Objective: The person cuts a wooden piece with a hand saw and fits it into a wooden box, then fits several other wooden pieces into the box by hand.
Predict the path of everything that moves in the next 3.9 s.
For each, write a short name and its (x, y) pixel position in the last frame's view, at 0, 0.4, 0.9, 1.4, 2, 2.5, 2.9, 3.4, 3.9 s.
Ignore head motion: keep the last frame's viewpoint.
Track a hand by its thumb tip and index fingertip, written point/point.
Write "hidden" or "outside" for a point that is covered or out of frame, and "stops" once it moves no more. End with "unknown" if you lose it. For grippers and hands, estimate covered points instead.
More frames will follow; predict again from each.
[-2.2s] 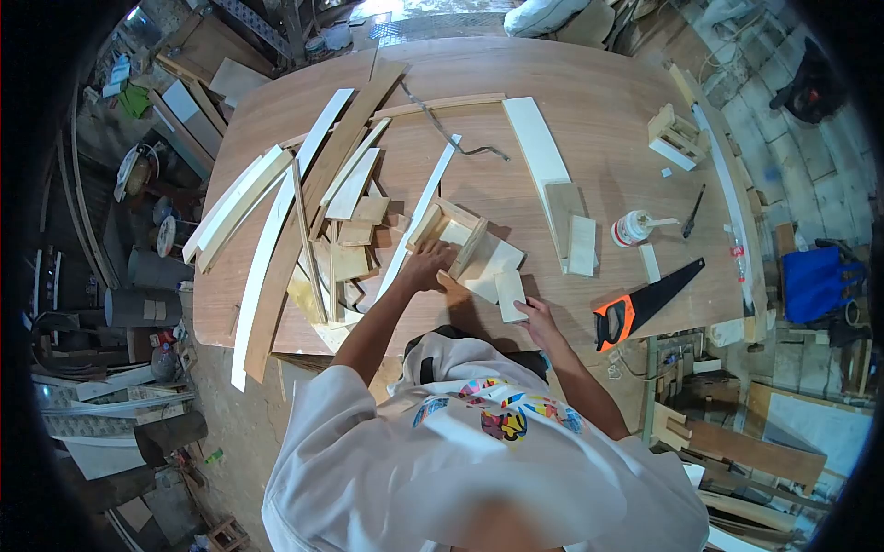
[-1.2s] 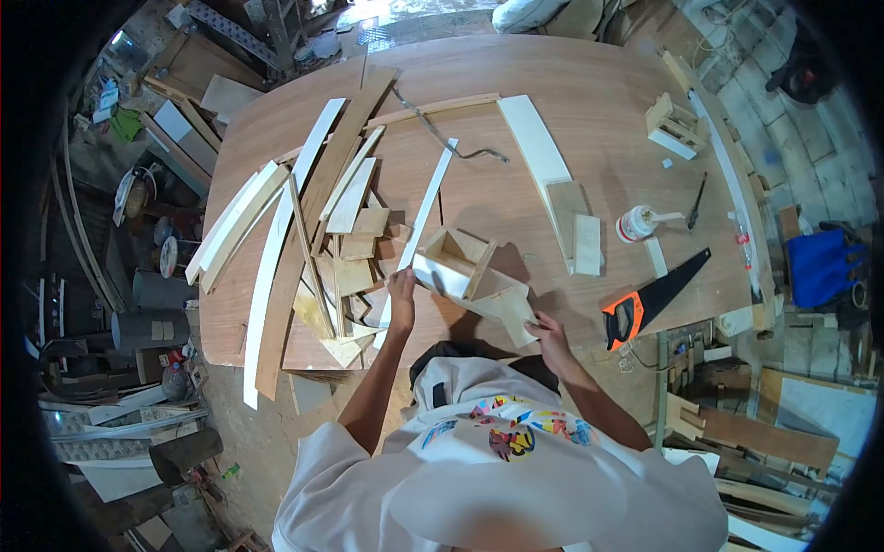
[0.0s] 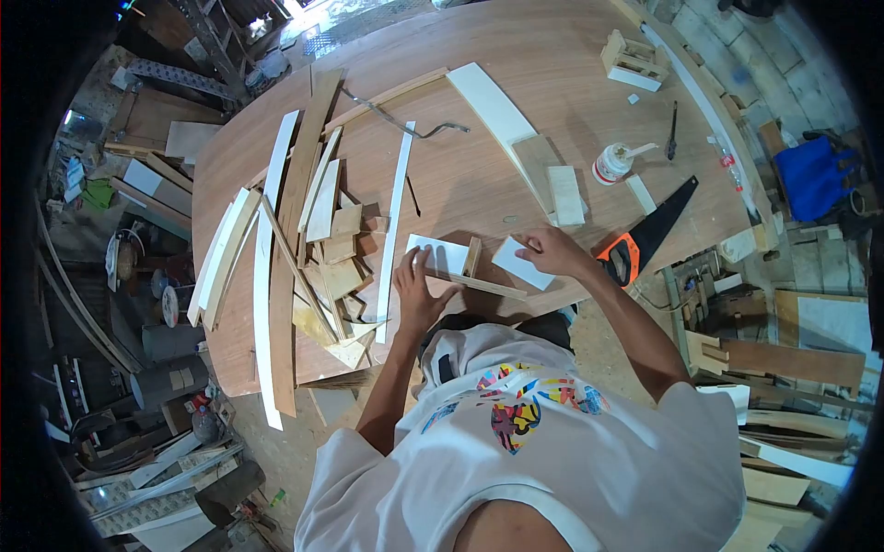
open wooden box with extended base: (460, 265) (464, 265) (464, 263) (462, 274) (464, 283) stops
small white-faced wooden piece: (524, 262) (504, 266) (504, 271) (500, 288) (501, 293) stops
left hand: (459, 287)/(428, 249) (468, 291)/(438, 241) (466, 296)/(470, 222) (463, 308)/(467, 248) (468, 316)/(467, 256) (468, 317)/(465, 255) (465, 314)/(466, 253) (474, 313)/(454, 257) (471, 314)/(443, 270)
right hand: (518, 252)/(526, 248) (492, 252)/(500, 254) (488, 260)/(498, 260) (487, 279)/(492, 277) (489, 287)/(494, 283) (489, 287)/(495, 281) (485, 287)/(493, 282) (482, 287)/(489, 283) (482, 294)/(492, 287)

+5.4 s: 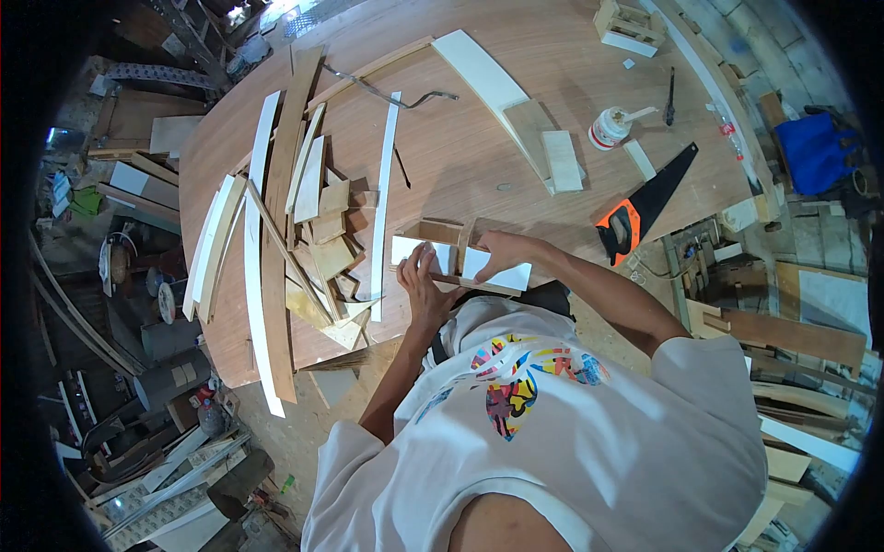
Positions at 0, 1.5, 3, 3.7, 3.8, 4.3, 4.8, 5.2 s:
small white-faced wooden piece: (496, 269) (489, 283) stops
left hand: (468, 288)/(432, 252) (452, 293)/(417, 270) (448, 293)/(435, 295) (445, 292)/(439, 286) (448, 292)/(441, 289) (450, 289)/(448, 287) stops
right hand: (480, 284)/(483, 267) (464, 293)/(463, 270) (464, 292)/(465, 265) (461, 294)/(463, 266) (460, 293)/(465, 266) (463, 291)/(465, 265) stops

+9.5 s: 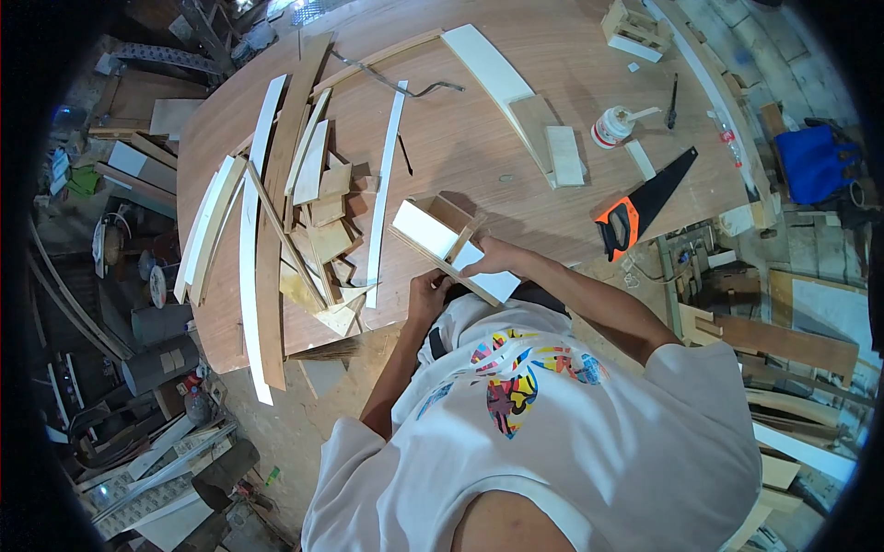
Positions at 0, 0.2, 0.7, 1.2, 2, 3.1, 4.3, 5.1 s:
open wooden box with extended base: (449, 241) (448, 242) (445, 245) (444, 248) (432, 208) stops
small white-faced wooden piece: (486, 272) (485, 274) (477, 277) (530, 250) (470, 252) (475, 243) (440, 252) (443, 254)
left hand: (451, 279)/(450, 277) (460, 287)/(464, 282) (431, 268)/(446, 273) (428, 271)/(435, 271) (413, 241)/(414, 224) (456, 258)/(459, 244) (378, 378)/(378, 377) (358, 335)/(358, 334)
right hand: (462, 277)/(466, 253) (461, 278)/(466, 259) (466, 280)/(467, 259) (520, 253)/(521, 236) (486, 252)/(466, 251) (505, 246)/(492, 214) (461, 279)/(458, 252) (456, 275)/(464, 268)

